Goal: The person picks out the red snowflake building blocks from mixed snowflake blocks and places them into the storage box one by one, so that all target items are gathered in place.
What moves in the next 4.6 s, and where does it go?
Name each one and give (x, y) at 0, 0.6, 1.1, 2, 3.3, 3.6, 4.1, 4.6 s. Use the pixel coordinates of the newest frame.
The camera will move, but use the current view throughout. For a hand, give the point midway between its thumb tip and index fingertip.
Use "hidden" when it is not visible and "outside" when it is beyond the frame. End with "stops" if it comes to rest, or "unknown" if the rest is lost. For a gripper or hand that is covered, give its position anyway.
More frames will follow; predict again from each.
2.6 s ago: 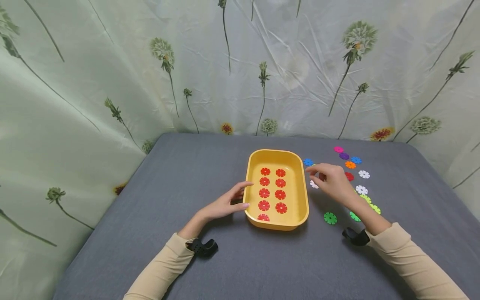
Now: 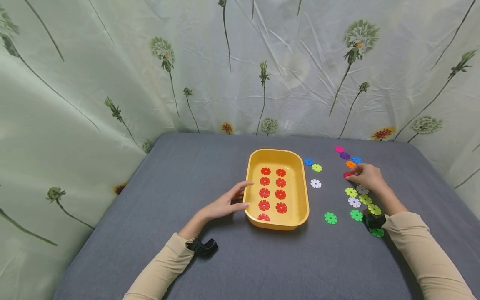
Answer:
red snowflake block: (349, 175) (348, 175) (345, 174) (335, 171) (315, 173) (312, 174) (306, 180) (299, 186)
right hand: (350, 177) (347, 175) (345, 174) (335, 172) (314, 172) (311, 174) (304, 180) (297, 185)

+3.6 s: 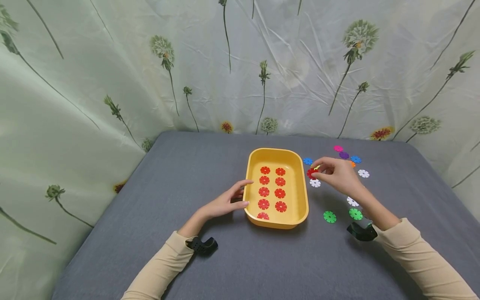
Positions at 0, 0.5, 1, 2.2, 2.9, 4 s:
red snowflake block: (312, 173) (306, 179) (298, 185) (286, 198) (283, 211) (283, 218)
right hand: (311, 173) (304, 179) (296, 184) (281, 200) (278, 212) (278, 217)

